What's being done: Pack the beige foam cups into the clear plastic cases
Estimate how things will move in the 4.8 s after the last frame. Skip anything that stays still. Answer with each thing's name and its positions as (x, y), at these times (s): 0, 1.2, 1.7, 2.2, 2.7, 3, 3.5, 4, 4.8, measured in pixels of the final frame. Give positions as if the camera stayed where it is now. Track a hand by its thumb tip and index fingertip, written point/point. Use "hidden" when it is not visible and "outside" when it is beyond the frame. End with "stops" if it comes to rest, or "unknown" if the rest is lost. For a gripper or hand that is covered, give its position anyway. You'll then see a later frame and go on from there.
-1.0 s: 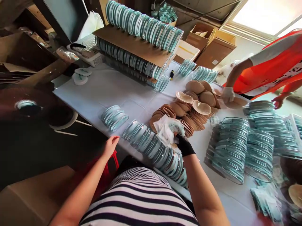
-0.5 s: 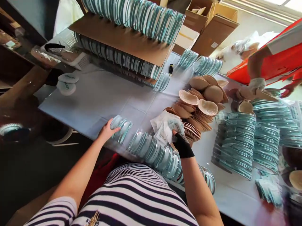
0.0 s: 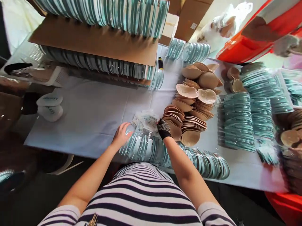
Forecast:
pair of beige foam cups: (182, 134) (180, 135) (179, 136) (195, 145) (201, 183) (198, 175) (204, 191) (189, 179) (162, 166)
left hand: (131, 132)/(130, 125) (159, 130)/(157, 124) (176, 140)/(178, 134) (201, 145)/(198, 148) (202, 175)/(201, 179) (201, 172)/(203, 175) (211, 190)/(203, 189) (185, 152)/(185, 156) (164, 163)/(160, 155)
right hand: (157, 124)/(157, 123) (192, 141)/(189, 136) (186, 132)/(182, 130) (205, 141)/(199, 139) (206, 172)/(204, 173) (210, 160)/(205, 158) (208, 183)/(205, 183) (191, 180)/(186, 166) (161, 131)/(163, 125)

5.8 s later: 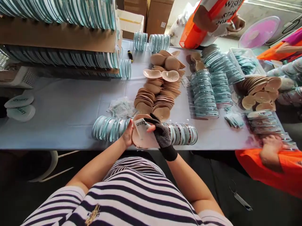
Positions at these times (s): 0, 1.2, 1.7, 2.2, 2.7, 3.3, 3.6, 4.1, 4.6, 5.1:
pair of beige foam cups: (143, 132) (161, 138) (169, 151) (160, 149) (162, 140) (161, 138) (161, 138) (163, 139) (164, 140) hidden
white sachet: (143, 131) (158, 143) hidden hidden hidden hidden hidden hidden hidden hidden
left hand: (131, 119)/(147, 123) (156, 137)/(158, 132) (159, 138)/(163, 138) (158, 139)/(160, 138) (156, 141)/(168, 130) (158, 140)/(165, 128) (158, 141)/(165, 129) (158, 141)/(162, 135) (159, 140)/(163, 136) (160, 142)/(165, 136)
right hand: (147, 126)/(144, 131) (163, 149)/(162, 144) (169, 160)/(173, 154) (159, 158)/(164, 152) (163, 145)/(166, 141) (162, 145)/(162, 143) (163, 143)/(162, 143) (161, 143)/(162, 143) (162, 144)/(163, 144) (158, 144)/(161, 144)

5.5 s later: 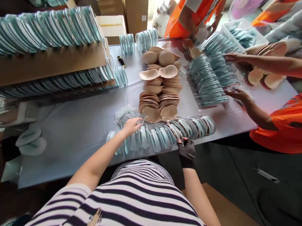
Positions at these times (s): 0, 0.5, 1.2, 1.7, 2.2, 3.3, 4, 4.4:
pair of beige foam cups: (160, 114) (162, 116) (161, 137) (158, 168) (165, 166) (157, 162) (154, 163) (151, 167)
left hand: (142, 125)/(144, 121) (135, 125)/(137, 122) (156, 133)/(158, 133) (162, 158)/(160, 161) (157, 158)/(157, 158) (160, 158)/(156, 161) (146, 166)/(156, 156) unknown
right hand: (180, 139)/(181, 137) (161, 109)/(160, 107) (171, 122)/(164, 121) (163, 155)/(163, 156) (162, 156)/(163, 158) (167, 140)/(166, 143) (171, 159)/(169, 159) (147, 160)/(141, 151)

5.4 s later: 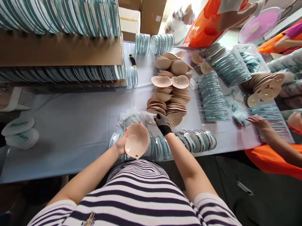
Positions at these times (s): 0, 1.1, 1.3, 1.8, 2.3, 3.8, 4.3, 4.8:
pair of beige foam cups: (137, 140) (179, 158) (186, 160) (178, 164) (171, 162) (171, 153) (171, 153) hidden
left hand: (130, 127)/(142, 132) (170, 156)/(171, 148) (167, 151)/(169, 150) (165, 153)/(168, 149) (165, 154)/(169, 150) (164, 160)/(169, 157) (167, 161)/(172, 156) (168, 159)/(171, 152)

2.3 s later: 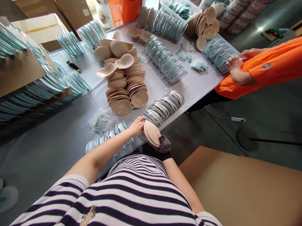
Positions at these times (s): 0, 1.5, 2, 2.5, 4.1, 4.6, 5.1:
pair of beige foam cups: (152, 134) (151, 127) (151, 128) hidden hidden hidden hidden
pair of beige foam cups: (131, 103) (131, 103) (131, 103) (131, 103) (132, 101) (129, 120) (124, 145)
left hand: (145, 131)/(147, 126) (146, 136)/(150, 131) (149, 136)/(152, 129) (150, 133)/(150, 126) (129, 102)/(130, 101) (133, 128)/(133, 128) (135, 143)/(136, 141)
right hand: (156, 138)/(156, 132) (155, 130)/(154, 129) (153, 131)/(149, 129) unknown

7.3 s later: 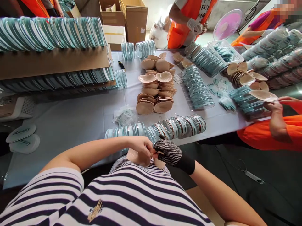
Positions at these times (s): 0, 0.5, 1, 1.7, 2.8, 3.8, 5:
pair of beige foam cups: (150, 159) (148, 149) (145, 149) (147, 147) (119, 131) (140, 130) (171, 132)
white sachet: hidden hidden hidden hidden hidden (132, 118) (169, 130)
left hand: (150, 157)/(149, 157) (135, 146)/(140, 143) (142, 138)/(147, 140) (145, 128)/(151, 137) (117, 129)/(120, 126) (136, 121)/(137, 121) (158, 138)/(158, 135)
right hand: (153, 153)/(153, 153) (165, 143)/(160, 148) (147, 133)/(144, 124) (148, 132)/(143, 131) (125, 117)/(125, 112) (142, 122)/(143, 117) (177, 142)/(175, 138)

